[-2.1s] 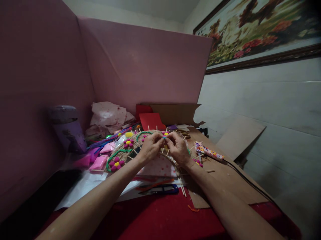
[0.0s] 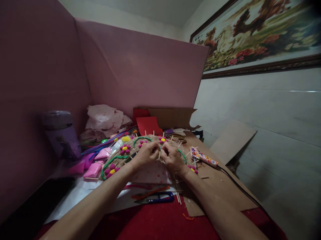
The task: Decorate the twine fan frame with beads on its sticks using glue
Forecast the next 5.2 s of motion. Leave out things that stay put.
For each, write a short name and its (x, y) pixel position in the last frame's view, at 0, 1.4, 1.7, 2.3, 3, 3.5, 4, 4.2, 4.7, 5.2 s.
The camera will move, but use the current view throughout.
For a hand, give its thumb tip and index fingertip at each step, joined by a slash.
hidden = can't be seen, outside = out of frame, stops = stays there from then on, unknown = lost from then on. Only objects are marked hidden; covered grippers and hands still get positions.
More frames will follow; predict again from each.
small light blue bead: hidden (154, 140) (154, 139) (157, 140) (164, 148) stops
floral patterned hot glue gun: (200, 155) (200, 155) (200, 153) (214, 144) (190, 147) (186, 145) stops
left hand: (157, 151)/(158, 154) (156, 140)/(154, 142) (157, 139)/(154, 141) (159, 141)/(156, 144) (164, 147)/(164, 149) stops
right hand: (162, 150)/(163, 154) (181, 139)/(178, 141) (201, 153)/(200, 153) (215, 149)/(217, 144) (191, 157)/(192, 172) (187, 156)/(185, 170) (185, 156)/(185, 170) stops

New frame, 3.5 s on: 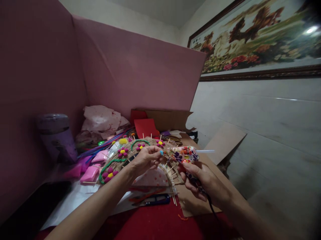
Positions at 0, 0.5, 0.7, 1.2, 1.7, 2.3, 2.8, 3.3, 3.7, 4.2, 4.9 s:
right hand: (184, 162)/(181, 175) (182, 162)/(181, 175) (182, 162)/(182, 176) (181, 162)/(182, 176) (181, 162)/(181, 176) (181, 162)/(181, 175) (181, 162)/(181, 175) (181, 163)/(181, 175) (180, 161)/(181, 175) (180, 161)/(180, 173) (180, 161)/(178, 170)

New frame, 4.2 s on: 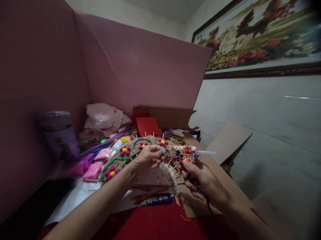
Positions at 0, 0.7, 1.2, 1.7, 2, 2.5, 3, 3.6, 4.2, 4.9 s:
floral patterned hot glue gun: (187, 153) (187, 153) (186, 153) (185, 153) (185, 153) (184, 153) (184, 155) (186, 157) (186, 162) (185, 166)
right hand: (184, 160)/(183, 173) (184, 161)/(181, 170) (183, 161)/(184, 174) (181, 162)/(184, 176) (181, 162)/(183, 174) (181, 162)/(182, 174) (180, 165)/(181, 175) (181, 166)/(184, 181) (176, 179)/(176, 171) (181, 179)/(175, 175)

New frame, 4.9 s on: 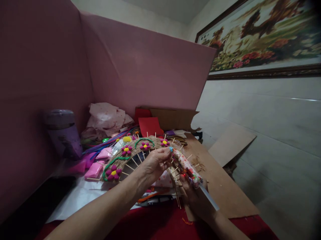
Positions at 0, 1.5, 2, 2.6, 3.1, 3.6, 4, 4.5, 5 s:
small light blue bead: (171, 149) (172, 150) (171, 150) (168, 148) (169, 149) (162, 140) (146, 127) stops
floral patterned hot glue gun: (187, 168) hidden hidden (212, 147) (207, 162) (201, 163) stops
left hand: (173, 152)/(171, 153) (174, 152)/(173, 152) (173, 152)/(172, 152) (169, 151)/(168, 151) (170, 151)/(168, 152) (163, 140)/(162, 143) (149, 128)/(145, 128) (146, 131)/(143, 130) (146, 132)/(145, 131)

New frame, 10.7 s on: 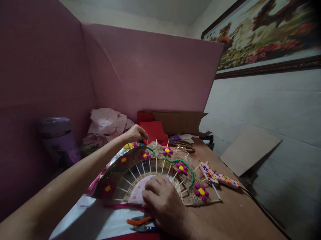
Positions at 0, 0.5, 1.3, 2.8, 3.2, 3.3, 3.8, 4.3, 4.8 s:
left hand: (148, 139)/(148, 138) (145, 137)/(148, 135) (156, 143)/(160, 145) (185, 223)/(181, 219) unknown

